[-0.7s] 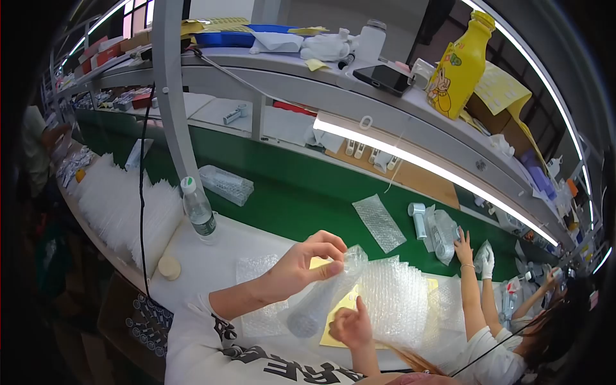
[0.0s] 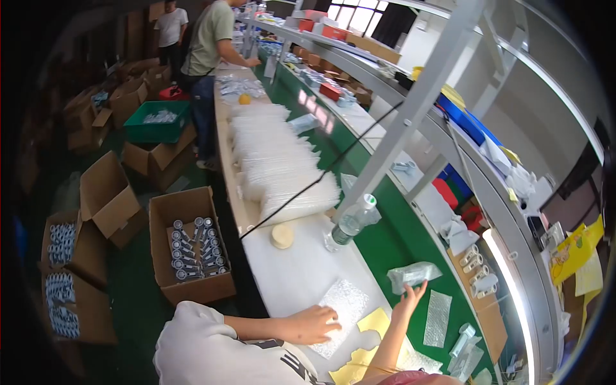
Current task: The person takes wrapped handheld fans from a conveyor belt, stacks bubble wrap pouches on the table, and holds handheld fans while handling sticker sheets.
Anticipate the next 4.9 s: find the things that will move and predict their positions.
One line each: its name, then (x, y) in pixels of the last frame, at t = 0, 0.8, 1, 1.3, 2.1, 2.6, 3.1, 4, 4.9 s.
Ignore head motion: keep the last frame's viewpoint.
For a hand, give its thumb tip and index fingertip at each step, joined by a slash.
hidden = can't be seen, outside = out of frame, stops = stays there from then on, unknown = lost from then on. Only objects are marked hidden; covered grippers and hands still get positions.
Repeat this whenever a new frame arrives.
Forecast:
bubble-wrapped handheld fan: (414, 276) (405, 226) stops
clear bubble wrap pouch: (437, 319) (420, 306) (409, 289) (341, 352) (340, 336) (392, 334) (355, 341) stops
light blue handheld fan: (463, 340) (463, 340) (463, 340) (463, 340) (451, 312) (437, 349) (416, 377) (423, 371) (473, 289)
bubble-wrapped handheld fan: hidden outside outside outside outside outside outside outside (444, 358)
left hand: (327, 337)/(340, 327) (328, 361)/(339, 353) (336, 361)/(353, 346) (372, 323)/(379, 301) (383, 317)/(390, 306) (405, 340)/(418, 320) (387, 376)/(410, 345) (403, 321)/(411, 286) (401, 258)/(428, 241)
right hand: (406, 289)/(420, 277) (413, 317)/(414, 322) (408, 316)/(408, 321) (344, 337)/(350, 346) (441, 320)/(448, 324) (418, 357)/(421, 343) outside/(382, 377) outside/(409, 384) (444, 349)/(451, 346)

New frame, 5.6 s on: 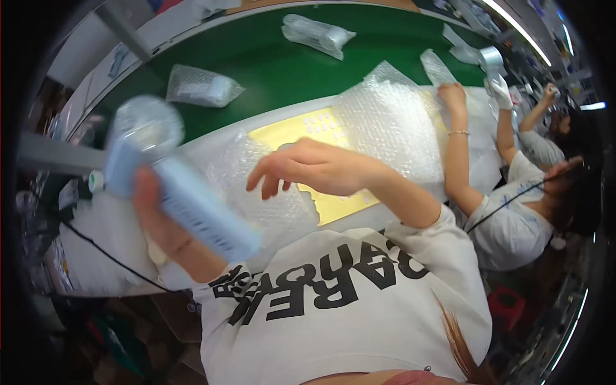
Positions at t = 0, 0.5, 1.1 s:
clear bubble wrap pouch: (258, 197) (258, 197) (252, 184)
light blue handheld fan: (173, 178) (297, 173) (324, 160)
left hand: (134, 176)/(141, 131) (271, 213)/(243, 183) (275, 224)/(274, 218)
right hand: (273, 183)/(261, 192) (310, 200)/(282, 196) (375, 156)/(314, 157)

